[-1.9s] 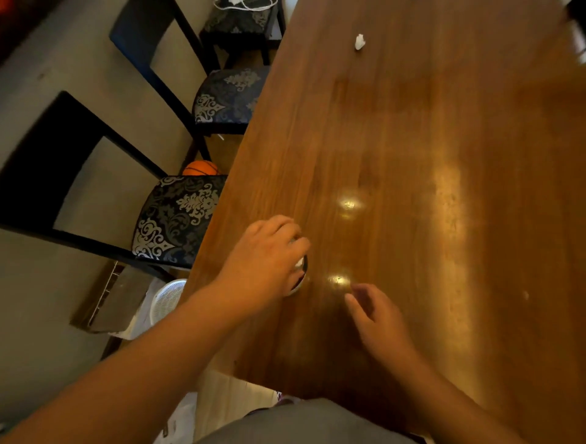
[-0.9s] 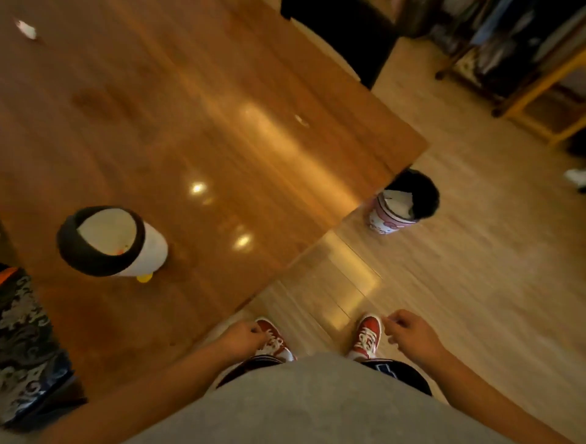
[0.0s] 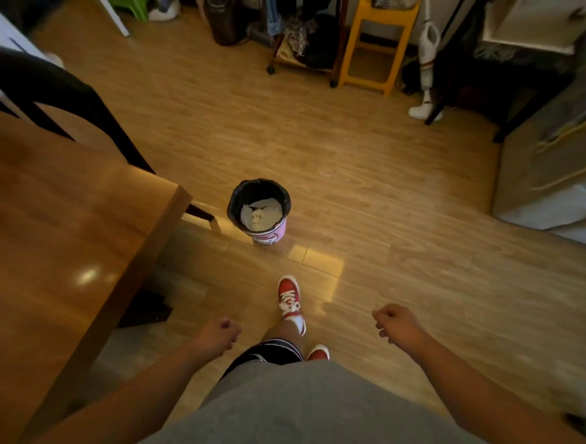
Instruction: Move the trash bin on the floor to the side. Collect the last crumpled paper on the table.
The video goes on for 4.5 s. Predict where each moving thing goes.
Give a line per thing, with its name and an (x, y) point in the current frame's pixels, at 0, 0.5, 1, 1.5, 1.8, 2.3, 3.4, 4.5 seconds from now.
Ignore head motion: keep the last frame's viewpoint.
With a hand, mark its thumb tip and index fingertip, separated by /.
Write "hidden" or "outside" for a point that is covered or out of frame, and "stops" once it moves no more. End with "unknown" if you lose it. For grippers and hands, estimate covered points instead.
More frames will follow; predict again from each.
left hand: (241, 324)/(238, 333) (264, 207)/(258, 216) (325, 101)/(319, 113) (275, 117)/(276, 126) (243, 102)/(246, 105) (195, 18)/(199, 27) (60, 34)/(65, 38) outside
right hand: (374, 313)/(377, 325) (390, 199)/(392, 209) (426, 143)/(431, 150) (343, 56)/(350, 58) (297, 27)/(303, 32) (269, 1)/outside outside outside

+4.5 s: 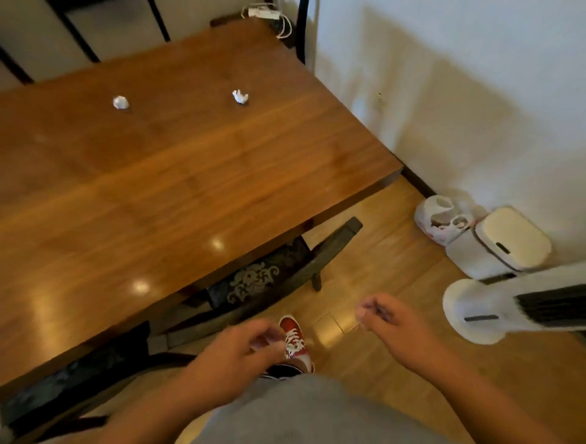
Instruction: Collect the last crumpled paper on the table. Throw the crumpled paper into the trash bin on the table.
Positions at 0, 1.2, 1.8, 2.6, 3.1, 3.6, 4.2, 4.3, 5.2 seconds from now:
crumpled white paper ball: (121, 103) (121, 103) (121, 103) (124, 101) (162, 104) (199, 172) (236, 237) (247, 252) outside
crumpled white paper ball: (240, 96) (240, 96) hidden hidden (213, 95) (223, 104) (311, 195) (317, 201) (323, 398)
left hand: (287, 343)/(290, 340) (255, 134)/(229, 131) (210, 108)/(193, 108) (133, 96)/(112, 96) (166, 97)/(166, 104) (187, 161)/(196, 159) (223, 220)/(235, 222) (235, 235)/(246, 234) outside
right hand: (357, 313)/(357, 319) (261, 116)/(256, 95) (214, 92)/(207, 91) (209, 93)/(205, 94) (208, 93)/(204, 90) (214, 99)/(222, 103) (292, 193)/(297, 196) (299, 196)/(302, 202) (318, 432)/(315, 430)

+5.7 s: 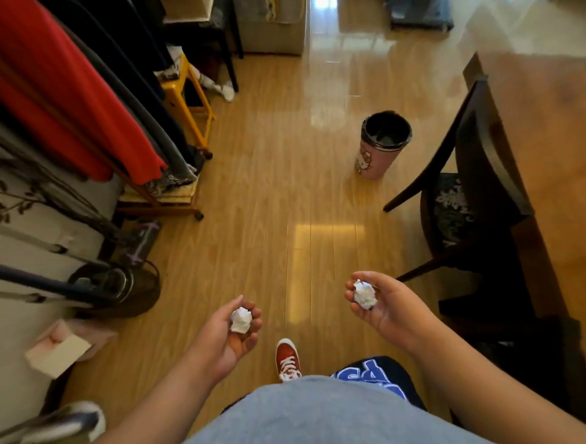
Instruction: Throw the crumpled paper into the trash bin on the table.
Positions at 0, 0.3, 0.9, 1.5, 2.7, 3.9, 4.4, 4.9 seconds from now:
crumpled white paper ball: (241, 320) (267, 216) (247, 119) (227, 32) outside outside outside outside
crumpled white paper ball: (364, 294) (373, 249) (329, 122) (307, 62) outside outside outside outside
left hand: (245, 298)/(253, 307) (269, 213)/(277, 220) (246, 133)/(255, 136) (233, 53)/(237, 55) outside outside outside outside
right hand: (356, 277)/(349, 277) (364, 233)/(358, 239) (323, 111)/(318, 117) (301, 50)/(299, 63) outside outside outside outside

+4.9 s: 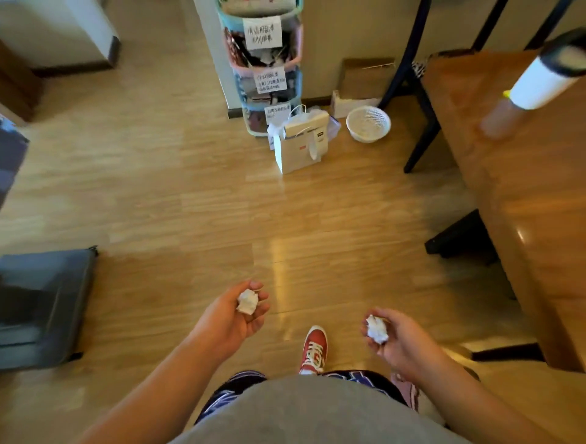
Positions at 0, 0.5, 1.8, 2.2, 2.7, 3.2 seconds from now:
crumpled white paper ball: (247, 301) (258, 206) (413, 57) (482, 33) (530, 28) outside
crumpled white paper ball: (377, 330) (359, 192) (483, 84) (531, 91) outside hidden
left hand: (253, 283)/(259, 287) (263, 194)/(268, 196) (422, 53)/(425, 59) (494, 31)/(495, 37) (546, 25)/(544, 33) outside
right hand: (372, 314)/(364, 317) (357, 179)/(350, 180) (486, 74)/(478, 76) (545, 82)/(535, 88) outside (568, 115)/(559, 115)

